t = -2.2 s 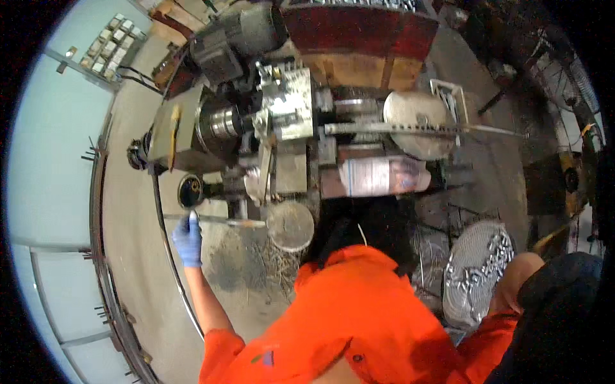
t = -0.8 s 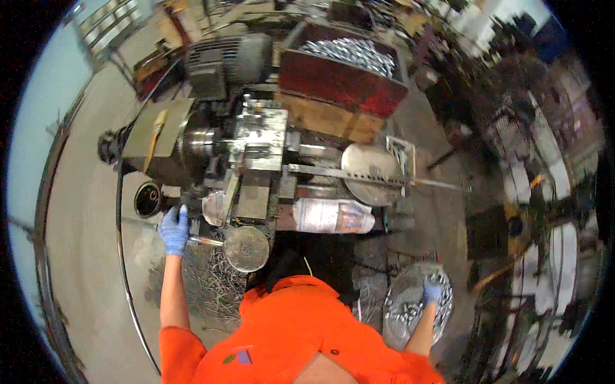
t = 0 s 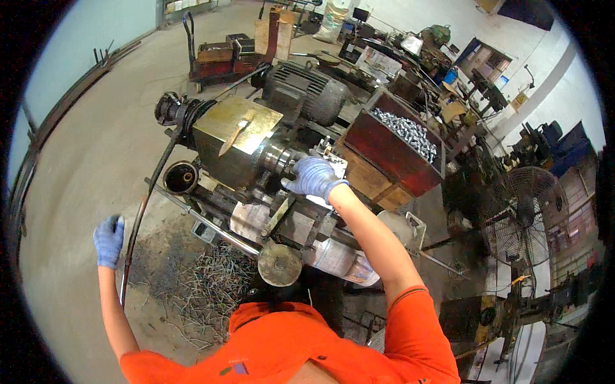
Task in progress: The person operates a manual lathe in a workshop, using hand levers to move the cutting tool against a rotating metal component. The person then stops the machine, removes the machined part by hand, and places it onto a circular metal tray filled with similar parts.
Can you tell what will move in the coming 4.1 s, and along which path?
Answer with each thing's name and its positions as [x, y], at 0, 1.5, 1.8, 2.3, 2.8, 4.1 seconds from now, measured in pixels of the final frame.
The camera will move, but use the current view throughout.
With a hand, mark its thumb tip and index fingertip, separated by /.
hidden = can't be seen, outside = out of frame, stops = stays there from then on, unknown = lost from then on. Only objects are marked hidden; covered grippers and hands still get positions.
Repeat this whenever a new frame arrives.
long curved steel lever: [142, 208] [137, 206] [111, 186] [131, 185] [142, 196] [142, 196]
left hand: [122, 219]/[119, 216] [127, 244]/[122, 245] [95, 213]/[95, 211] [109, 225]/[105, 226] [195, 231]/[189, 226] [204, 224]/[197, 222]
right hand: [286, 184]/[298, 172] [276, 143]/[288, 152] [277, 143]/[289, 152] [357, 177]/[361, 174] [413, 250]/[414, 250] [420, 266]/[420, 268]

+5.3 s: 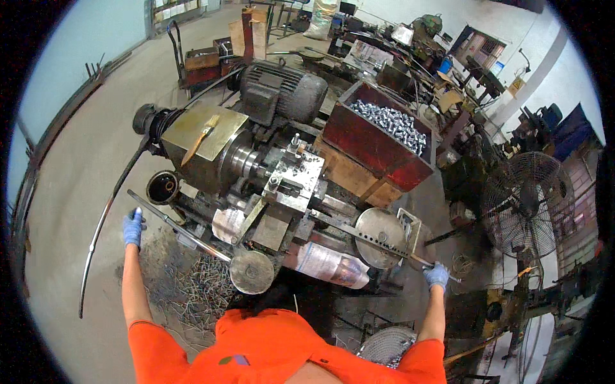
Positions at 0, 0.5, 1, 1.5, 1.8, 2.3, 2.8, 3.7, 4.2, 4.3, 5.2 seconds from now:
steel lever with large disc hub: [419, 260] [406, 284] [403, 286] [402, 286] [401, 287] [400, 286] [393, 285] stops
left hand: [141, 211]/[141, 212] [154, 197]/[155, 207] [153, 196]/[154, 205] [157, 199]/[160, 206] [156, 200]/[160, 206] [157, 200]/[160, 207] [153, 199]/[158, 204] stops
right hand: [423, 268]/[434, 265] [424, 346]/[430, 351] [416, 353]/[422, 356] [411, 356]/[421, 359] [414, 356]/[419, 360] [412, 357]/[419, 361] [409, 357]/[416, 361] [408, 359]/[413, 360] [404, 362]/[410, 364] [404, 362]/[409, 365] [399, 365]/[407, 367]

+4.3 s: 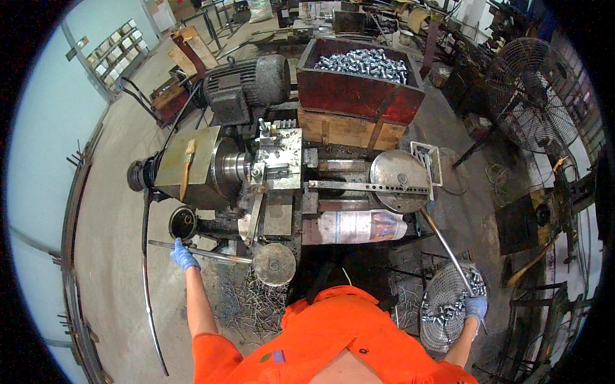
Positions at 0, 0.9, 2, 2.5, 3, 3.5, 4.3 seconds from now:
steel lever with large disc hub: [432, 225] [431, 226] [432, 219] [449, 178] stops
left hand: [177, 237]/[183, 239] [177, 238]/[183, 239] [177, 239]/[182, 241] [182, 236]/[188, 241] [216, 252]/[212, 254] [233, 255]/[228, 256] [144, 265]/[140, 264]
right hand: [469, 299]/[475, 300] [465, 303]/[474, 303] [453, 249]/[461, 247] [459, 178]/[469, 168] [438, 232]/[449, 230] [432, 234]/[439, 234] [250, 180]/[264, 169]

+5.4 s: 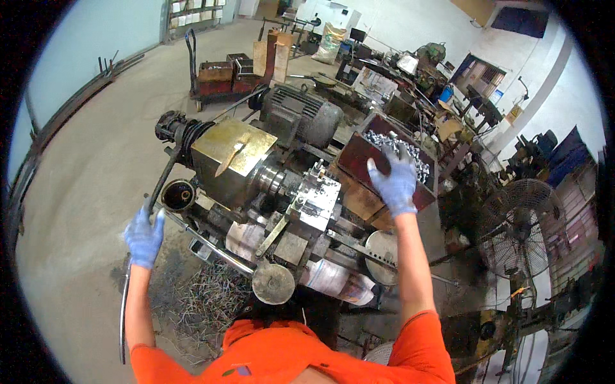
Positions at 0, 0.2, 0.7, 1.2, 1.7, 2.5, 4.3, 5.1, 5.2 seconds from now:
steel lever with small disc hub: [213, 247] [213, 247] [213, 247] [213, 247] [213, 247] [198, 236] [209, 246] stops
wooden-handled brush: [233, 154] [233, 154] [279, 189] [265, 185] [225, 146] hidden [235, 151] stops
small shiny metal part: hidden hidden hidden hidden hidden [362, 371] [281, 189] hidden hidden
left hand: [161, 213]/[148, 199] [211, 170]/[195, 149] [274, 197]/[272, 189] [260, 192]/[258, 185] [213, 160]/[207, 146] [225, 227]/[222, 229] [130, 247]/[124, 239] [131, 264]/[123, 262] [123, 257]/[118, 254]
right hand: [368, 165]/[381, 152] [337, 222]/[346, 208] [348, 285]/[353, 279] [356, 292]/[360, 286] [389, 316]/[391, 319] [364, 369]/[367, 372] [270, 203]/[288, 195] [268, 170]/[280, 181] [269, 172]/[282, 180]

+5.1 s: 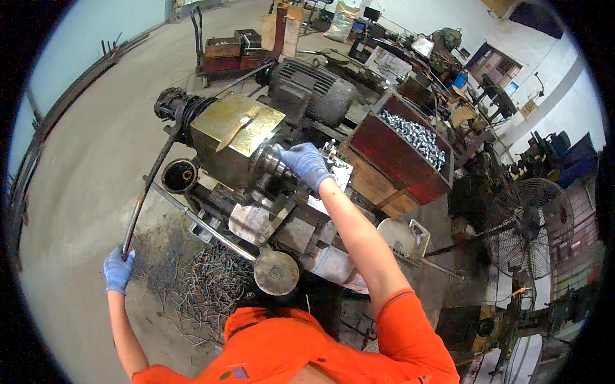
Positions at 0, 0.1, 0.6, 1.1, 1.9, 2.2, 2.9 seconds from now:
long curved steel lever: [137, 211] [135, 204] [112, 179] [123, 205] stops
steel lever with large disc hub: [432, 266] [432, 266] [432, 266] [432, 266] [428, 270] [411, 286] [407, 295]
lathe tool slide block: [332, 180] [332, 180] [332, 180] [332, 180] [318, 180] stops
left hand: [130, 252]/[123, 250] [122, 244]/[117, 242] [100, 206]/[98, 200] [194, 225]/[191, 223] [189, 186]/[183, 182] [200, 194]/[191, 193] [200, 191]/[193, 188]
right hand: [273, 150]/[286, 161] [274, 152]/[288, 160] [291, 152]/[299, 156] [409, 247]/[409, 248] [428, 279]/[438, 275] [421, 318]/[426, 322] [412, 362]/[418, 365]

